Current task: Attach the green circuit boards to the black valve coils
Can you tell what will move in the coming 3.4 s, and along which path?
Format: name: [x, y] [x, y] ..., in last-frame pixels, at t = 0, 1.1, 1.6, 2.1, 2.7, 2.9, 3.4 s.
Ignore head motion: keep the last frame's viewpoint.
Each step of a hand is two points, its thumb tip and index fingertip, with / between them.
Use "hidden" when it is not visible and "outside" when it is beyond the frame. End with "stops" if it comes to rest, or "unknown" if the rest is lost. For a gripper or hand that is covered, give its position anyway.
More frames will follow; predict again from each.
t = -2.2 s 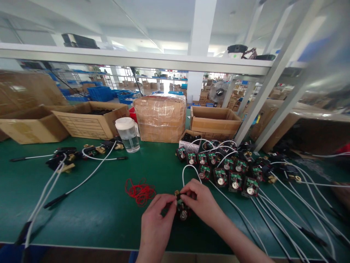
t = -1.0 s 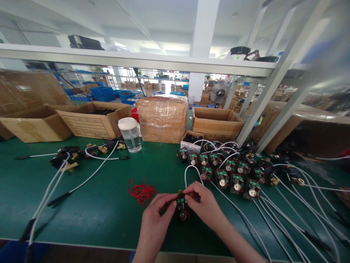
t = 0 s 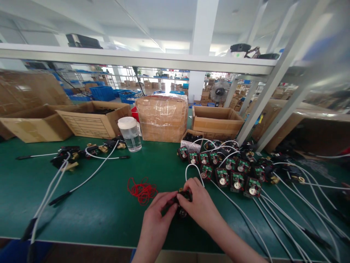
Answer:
black valve coil with green circuit board and white cable: [182, 206] [183, 206] [182, 205] [182, 205] [183, 204] [183, 201] [181, 197]
left hand: [175, 204]/[179, 195] [177, 198]/[180, 195] [174, 208]/[177, 193] [177, 218]/[177, 195] [180, 218]/[179, 194] [180, 214]/[179, 191] [176, 214]/[178, 185]
right hand: [182, 195]/[185, 194] [186, 196]/[184, 195] [193, 204]/[184, 194] [195, 212]/[183, 195] [194, 215]/[184, 194] [191, 215]/[183, 192] [192, 212]/[184, 187]

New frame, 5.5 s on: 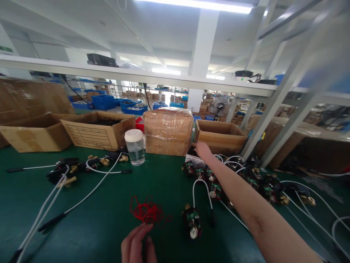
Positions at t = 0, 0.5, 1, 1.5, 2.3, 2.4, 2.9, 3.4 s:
right hand: [192, 149]/[195, 146] [211, 197]/[206, 196] [215, 234]/[211, 217] [216, 225]/[209, 218] [207, 222]/[202, 219] [208, 223]/[203, 218] [203, 222]/[202, 223] [200, 225]/[200, 226]

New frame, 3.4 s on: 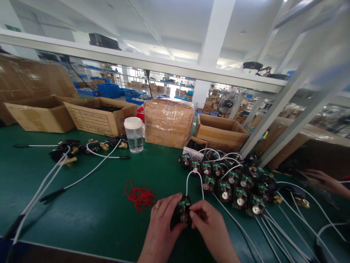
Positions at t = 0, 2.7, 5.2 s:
black valve coil with green circuit board and white cable: [184, 210] [232, 200] hidden
black valve coil with green circuit board and white cable: [69, 146] hidden outside
left hand: [176, 219]/[182, 198] [229, 208]/[226, 185] [15, 124]/[8, 125]
right hand: [189, 212]/[190, 214] [303, 224]/[292, 218] unknown

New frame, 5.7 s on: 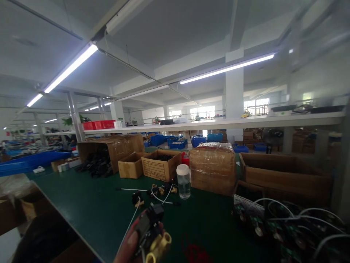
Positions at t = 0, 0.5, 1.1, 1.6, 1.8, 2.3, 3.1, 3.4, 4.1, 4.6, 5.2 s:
black valve coil with green circuit board and white cable: [149, 228] outside outside outside outside outside outside outside outside outside outside
left hand: [129, 222]/[138, 211] outside/[208, 248] outside outside outside outside outside outside outside outside outside

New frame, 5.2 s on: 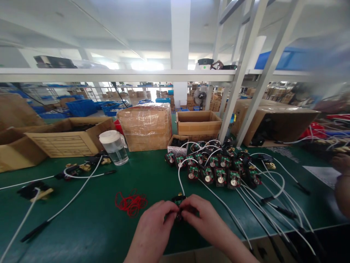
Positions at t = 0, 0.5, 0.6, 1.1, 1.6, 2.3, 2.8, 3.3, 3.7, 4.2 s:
short red wire: [179, 213] [181, 213] [181, 213] [181, 211] [180, 204] hidden hidden hidden hidden hidden
left hand: [174, 214]/[180, 217] [178, 212]/[182, 214] [178, 212]/[181, 213] [175, 210]/[178, 210] [173, 202]/[176, 201] [170, 204]/[173, 200] [172, 201]/[175, 200] [171, 199]/[173, 198] [170, 199]/[173, 198] [173, 199]/[173, 202]
right hand: [184, 215]/[179, 213] [185, 217]/[185, 219] [187, 220]/[186, 221] [186, 211]/[188, 214] [184, 202]/[186, 206] [185, 199]/[185, 203] [185, 199]/[182, 199] [185, 201]/[182, 200] [184, 202]/[182, 200] [182, 200]/[181, 199]

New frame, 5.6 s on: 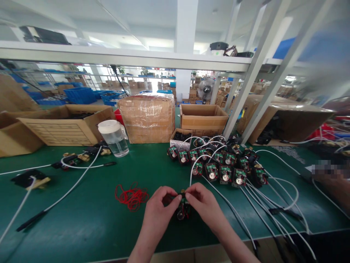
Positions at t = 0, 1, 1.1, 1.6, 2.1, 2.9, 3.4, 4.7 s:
left hand: [178, 196]/[176, 199] [175, 201]/[176, 200] [175, 202]/[175, 200] [178, 200]/[176, 200] [175, 202]/[176, 200] [175, 208]/[175, 199] [175, 206]/[175, 199] [177, 203]/[190, 206]
right hand: [187, 195]/[186, 196] [189, 201]/[185, 198] [189, 201]/[185, 198] [187, 200]/[185, 200] [190, 200]/[185, 198] [193, 208]/[185, 197] [193, 209]/[185, 197] [190, 204]/[184, 197]

